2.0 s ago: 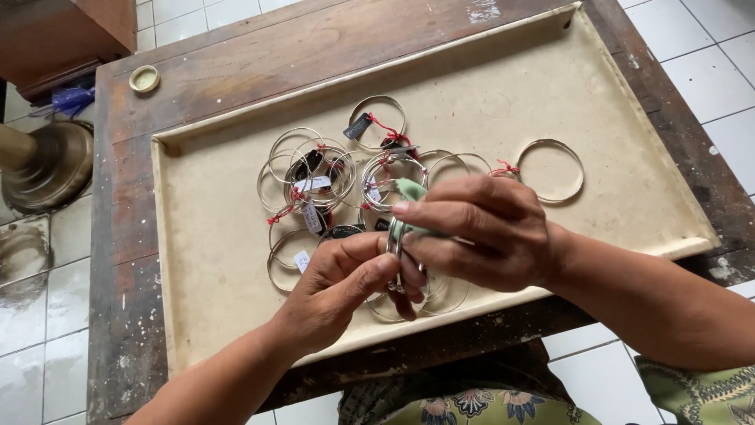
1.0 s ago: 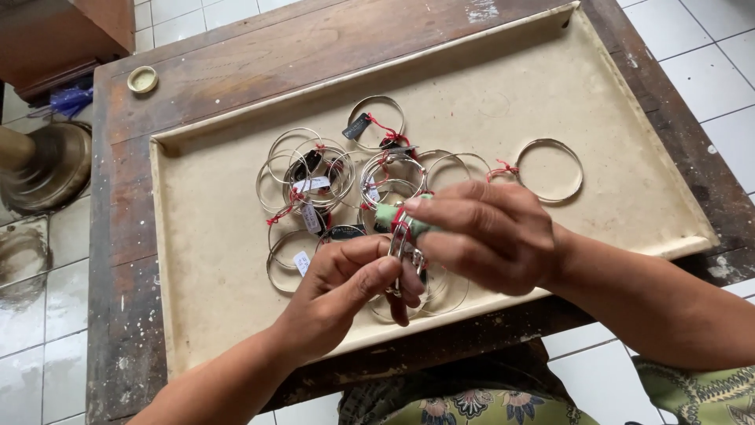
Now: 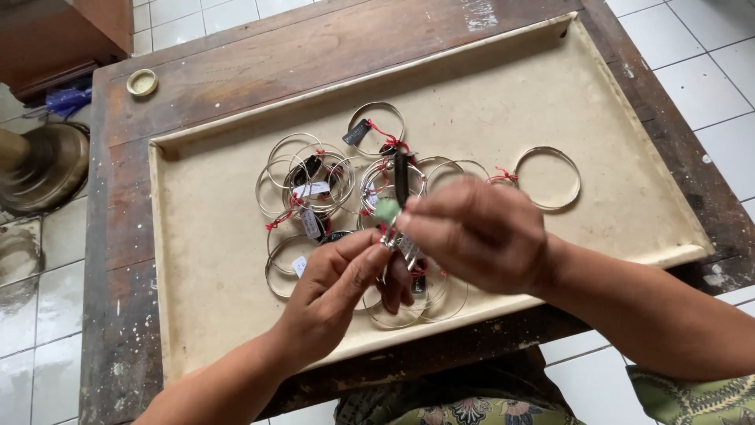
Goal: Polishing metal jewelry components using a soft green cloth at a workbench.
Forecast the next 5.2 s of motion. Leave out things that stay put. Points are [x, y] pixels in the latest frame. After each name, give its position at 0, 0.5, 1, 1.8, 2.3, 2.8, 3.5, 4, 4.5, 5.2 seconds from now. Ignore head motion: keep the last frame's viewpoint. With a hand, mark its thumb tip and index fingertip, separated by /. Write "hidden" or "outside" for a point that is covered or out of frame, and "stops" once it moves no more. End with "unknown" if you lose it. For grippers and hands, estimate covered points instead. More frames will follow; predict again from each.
green polishing cloth: [389, 208] [393, 193] [404, 195] [402, 200] [390, 219] [402, 202] [436, 162] [407, 181] [383, 208] [375, 225]
bunch of silver bangles tied with red string: [398, 244] [403, 233] [419, 248] [410, 236] [399, 240] [403, 237] [422, 208] [406, 220] [393, 240] [392, 256]
left hand: [383, 251]/[404, 287] [396, 275]/[404, 304] [409, 294]/[411, 311] [408, 280]/[418, 294] [388, 265]/[401, 295] [396, 274]/[401, 305] [360, 225]/[351, 175] [390, 250]/[407, 236] [382, 254]/[399, 272] [388, 254]/[409, 263]
right hand: [415, 239]/[402, 221] [407, 198]/[428, 197] [387, 217]/[423, 202] [392, 205]/[401, 191] [419, 243]/[417, 233] [412, 228]/[437, 219] [424, 163]/[437, 159] [404, 190]/[416, 185] [393, 220]/[391, 202] [398, 237]/[382, 221]

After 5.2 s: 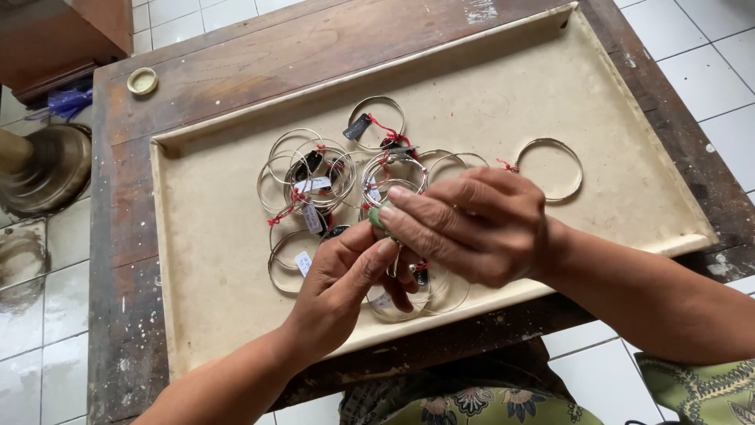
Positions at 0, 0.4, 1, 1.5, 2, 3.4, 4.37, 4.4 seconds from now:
green polishing cloth: [376, 217] [389, 189] [384, 208] [394, 185] [383, 208] [388, 200] [407, 244] [410, 248]
bunch of silver bangles tied with red string: [394, 248] [402, 221] [398, 233] [395, 216] [396, 232] [401, 231] [367, 224] [368, 224]
left hand: [389, 247]/[411, 255] [399, 258]/[419, 257] [382, 244]/[391, 284] [380, 241]/[406, 261] [384, 249]/[401, 280] [396, 277]/[409, 303] [339, 214]/[355, 221] [339, 215]/[355, 222]
right hand: [399, 229]/[383, 213] [402, 188]/[384, 177] [400, 208]/[391, 200] [406, 192]/[403, 173] [399, 203]/[388, 196] [398, 207]/[386, 184] [398, 238]/[380, 237] [397, 250]/[375, 247]

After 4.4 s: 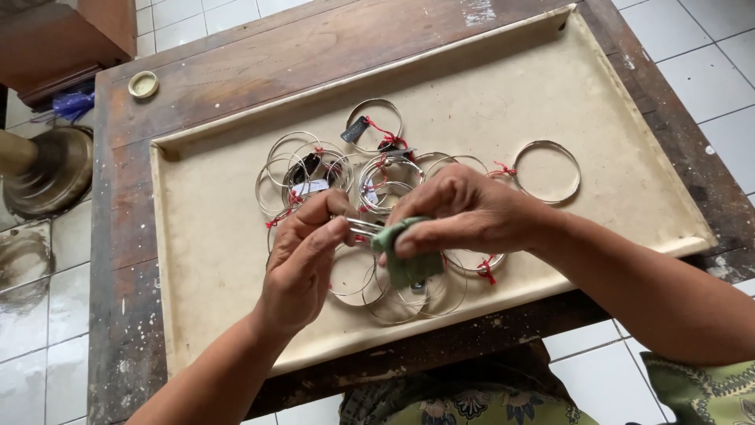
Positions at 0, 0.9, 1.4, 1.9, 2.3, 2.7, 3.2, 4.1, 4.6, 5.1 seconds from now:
green polishing cloth: [408, 253] [403, 217] [387, 241] [384, 233] [393, 231] [412, 258] [403, 252] [420, 274] [406, 204] [414, 205]
bunch of silver bangles tied with red string: [367, 229] [389, 231] [358, 212] [362, 200] [371, 201] [370, 219] [382, 226] [378, 243] [418, 222] [429, 250]
left hand: [338, 220]/[354, 226] [372, 244]/[379, 277] [359, 229]/[369, 166] [360, 212]/[345, 146] [368, 202]/[354, 145] [380, 233]/[343, 165] [372, 244]/[381, 183] [355, 227]/[368, 223] [421, 269]/[433, 271] [422, 299]/[439, 304]
right hand: [396, 255]/[373, 251] [396, 217]/[387, 191] [378, 259]/[382, 261] [393, 216]/[369, 228] [397, 212]/[411, 227] [423, 247]/[399, 243] [406, 252]/[419, 255] [410, 287]/[397, 281] [429, 189]/[403, 176] [425, 219]/[447, 198]

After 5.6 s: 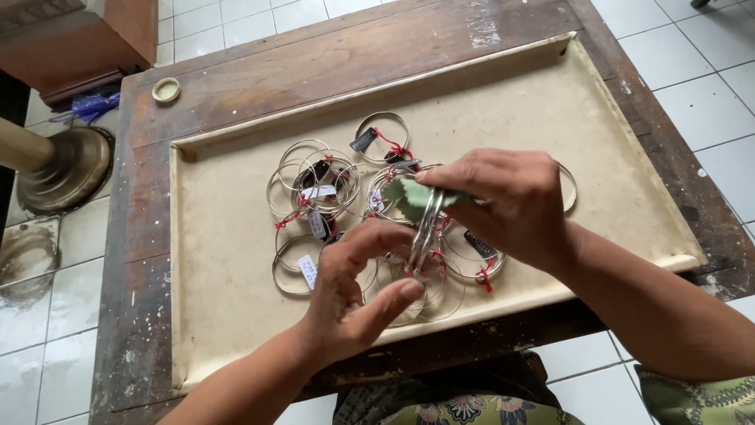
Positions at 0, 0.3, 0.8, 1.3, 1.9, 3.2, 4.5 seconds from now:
green polishing cloth: [418, 198] [430, 212] [406, 211] [425, 199] [403, 194] [428, 268] [428, 274]
bunch of silver bangles tied with red string: [425, 230] [421, 233] [437, 230] [404, 221] [384, 226] [409, 243] [377, 268]
left hand: [424, 282]/[429, 256] [411, 259]/[421, 266] [431, 278]/[428, 274] [407, 258]/[406, 255] [374, 231]/[386, 239] [421, 279]/[385, 303] [335, 254]/[326, 284]
right hand: [426, 202]/[423, 179] [424, 213]/[420, 191] [402, 219]/[400, 204] [425, 197]/[417, 178] [419, 218]/[397, 193] [432, 281]/[434, 281] [420, 288]/[416, 283]

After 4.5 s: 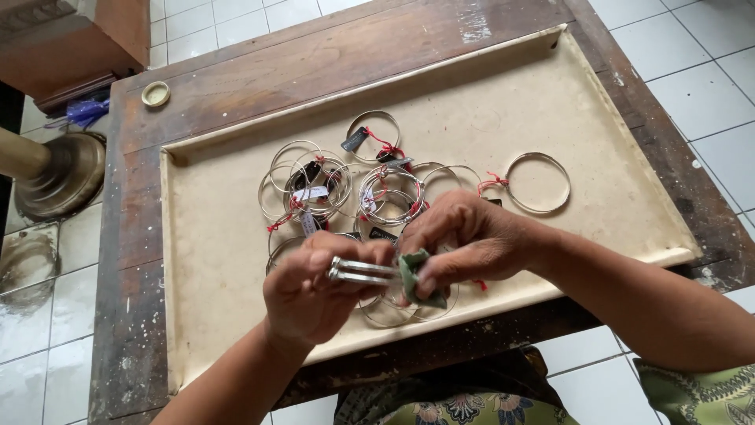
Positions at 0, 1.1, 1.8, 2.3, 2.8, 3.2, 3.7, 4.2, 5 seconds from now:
green polishing cloth: [419, 277] [410, 244] [402, 239] [413, 256] [424, 261] [400, 254] [407, 256] [416, 264] [414, 253]
bunch of silver bangles tied with red string: [367, 273] [389, 236] [383, 246] [388, 250] [375, 259] [386, 243] [384, 248] [366, 266] [367, 256]
left hand: [324, 260]/[317, 289] [379, 249]/[354, 277] [390, 248]/[399, 269] [381, 258]/[359, 290] [348, 253]/[334, 276] [373, 258]/[369, 285] [375, 258]/[352, 293] [354, 257]/[334, 283] [341, 240]/[337, 273]
right hand: [411, 292]/[407, 287] [397, 264]/[434, 261] [395, 251]/[425, 258] [397, 269]/[421, 278] [402, 268]/[400, 283] [386, 270]/[432, 264] [392, 268]/[416, 272] [398, 269]/[391, 281] [398, 260]/[395, 265]

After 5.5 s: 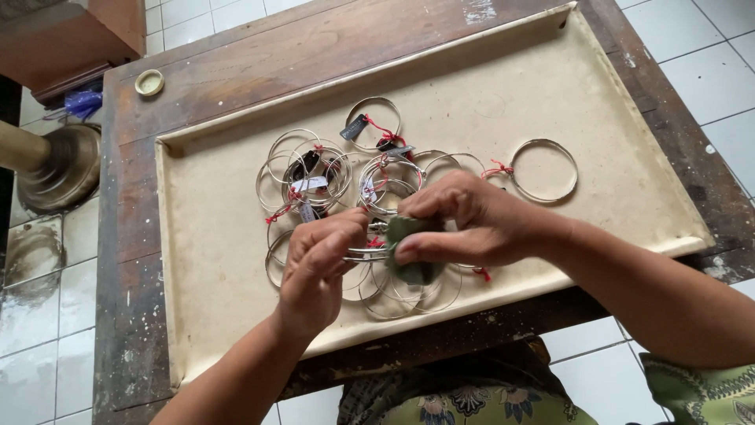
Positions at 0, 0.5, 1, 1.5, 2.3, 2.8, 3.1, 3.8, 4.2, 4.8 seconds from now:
green polishing cloth: [412, 246] [397, 254] [396, 261] [403, 262] [430, 270] [421, 247] [420, 270] [405, 218] [378, 202] [375, 209]
bunch of silver bangles tied with red string: [368, 253] [388, 231] [383, 229] [379, 224] [379, 227] [371, 225] [381, 218] [370, 214] [389, 232] [388, 246]
left hand: [341, 236]/[338, 274] [369, 266]/[371, 285] [378, 276]/[365, 283] [376, 261]/[361, 287] [392, 270]/[384, 281] [366, 237]/[356, 265] [389, 250]/[378, 264] [354, 221]/[365, 231] [353, 217]/[374, 240] [379, 238]/[405, 263]
right hand: [388, 256]/[422, 259] [377, 263]/[438, 244] [381, 276]/[422, 258] [380, 268]/[431, 261] [398, 249]/[421, 264] [417, 229]/[390, 237] [404, 250]/[393, 250] [416, 213]/[399, 197] [394, 204]/[378, 182] [386, 215]/[383, 207]

